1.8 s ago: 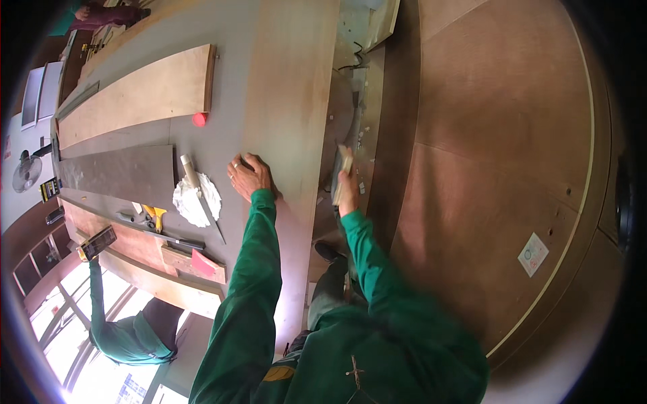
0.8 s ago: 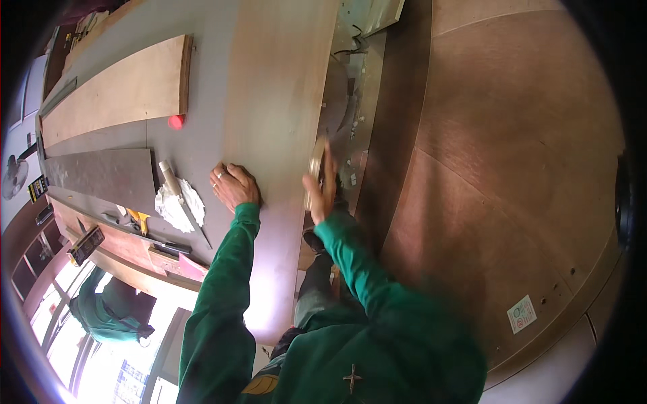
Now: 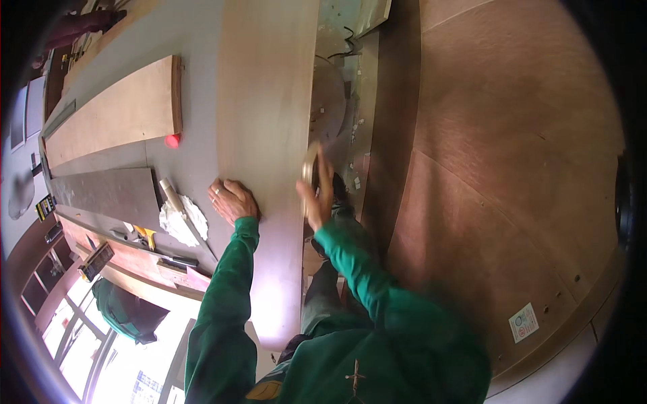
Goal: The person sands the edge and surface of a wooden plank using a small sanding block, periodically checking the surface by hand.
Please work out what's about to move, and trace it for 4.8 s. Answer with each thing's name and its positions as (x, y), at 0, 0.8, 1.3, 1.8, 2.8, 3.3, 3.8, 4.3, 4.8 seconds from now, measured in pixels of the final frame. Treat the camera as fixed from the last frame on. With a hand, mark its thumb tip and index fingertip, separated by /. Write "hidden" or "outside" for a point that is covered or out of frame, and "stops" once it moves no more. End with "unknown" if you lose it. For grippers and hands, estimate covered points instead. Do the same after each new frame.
wooden sanding block with dark sandpaper: (311, 176) (313, 165) (313, 177) (319, 138) (311, 206) (317, 168) (316, 163) (312, 189) (312, 196)
right hand: (298, 183)/(321, 147) (299, 160)/(326, 123) (305, 168)/(323, 137) (311, 141)/(328, 110) (301, 202)/(323, 169) (301, 191)/(326, 158) (301, 179)/(325, 144) (301, 200)/(321, 168) (300, 207)/(320, 171)

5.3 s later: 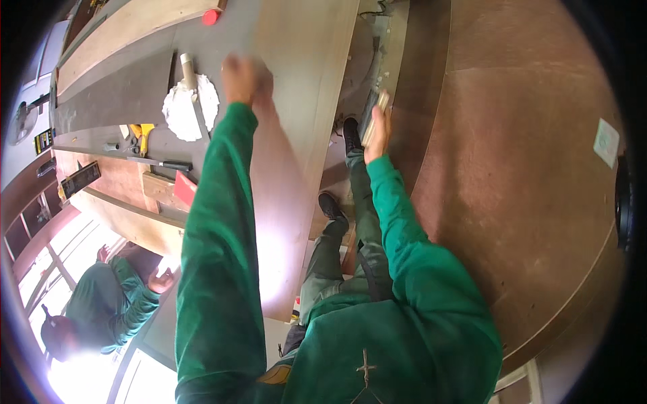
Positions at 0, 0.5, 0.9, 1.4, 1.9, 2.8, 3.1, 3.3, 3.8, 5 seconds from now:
wooden sanding block with dark sandpaper: (376, 117) (327, 213) (353, 88) (343, 118) (324, 176) (314, 229) (333, 156) (314, 233) (323, 191) (333, 130)
left hand: (243, 64)/(231, 59) (245, 178)/(238, 173) (245, 182)/(239, 177) (244, 184)/(238, 178) (243, 185)/(236, 179) (242, 182)/(235, 174) (245, 178)/(237, 171) (242, 182)/(235, 174) (243, 178)/(235, 171) (243, 183)/(236, 176)
right hand: (372, 109)/(378, 95) (322, 215)/(337, 190) (337, 104)/(362, 78) (328, 133)/(353, 105) (315, 166)/(343, 135) (306, 224)/(326, 199) (320, 172)/(342, 144) (307, 226)/(328, 200) (312, 193)/(337, 165) (321, 137)/(350, 109)

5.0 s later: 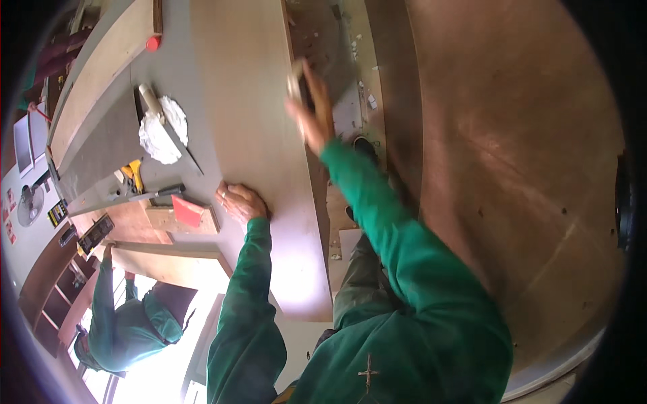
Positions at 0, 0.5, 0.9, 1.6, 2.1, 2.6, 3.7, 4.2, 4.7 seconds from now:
wooden sanding block with dark sandpaper: (300, 95) (299, 85) (292, 45) (306, 48) (316, 135) (321, 178) (331, 267) (324, 232) (319, 194)
right hand: (288, 107)/(312, 68) (282, 94)/(308, 53) (274, 61)/(303, 23) (291, 39)/(306, 16) (306, 155)/(322, 122) (313, 200)/(328, 167) (318, 269)/(334, 238) (312, 240)/(330, 204) (309, 218)/(326, 180)

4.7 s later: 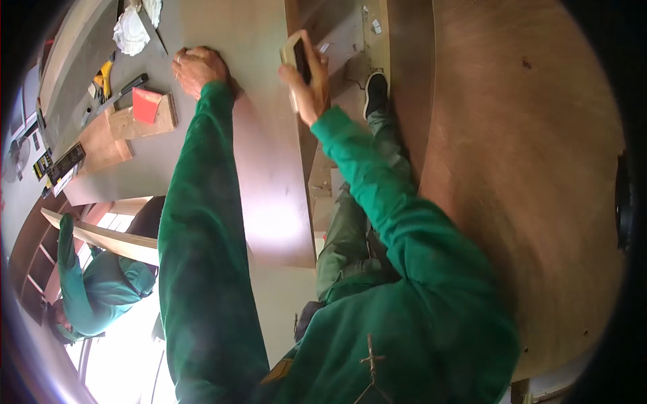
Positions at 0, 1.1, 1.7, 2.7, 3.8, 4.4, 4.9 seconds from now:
wooden sanding block with dark sandpaper: (297, 66) (311, 155) (404, 2) (423, 113) (414, 104) (421, 103) (289, 88)
right hand: (281, 95)/(308, 52) (293, 142)/(313, 107) outside (427, 99)/(436, 84) (418, 95)/(429, 77) (420, 92)/(428, 76) (276, 128)/(267, 71)

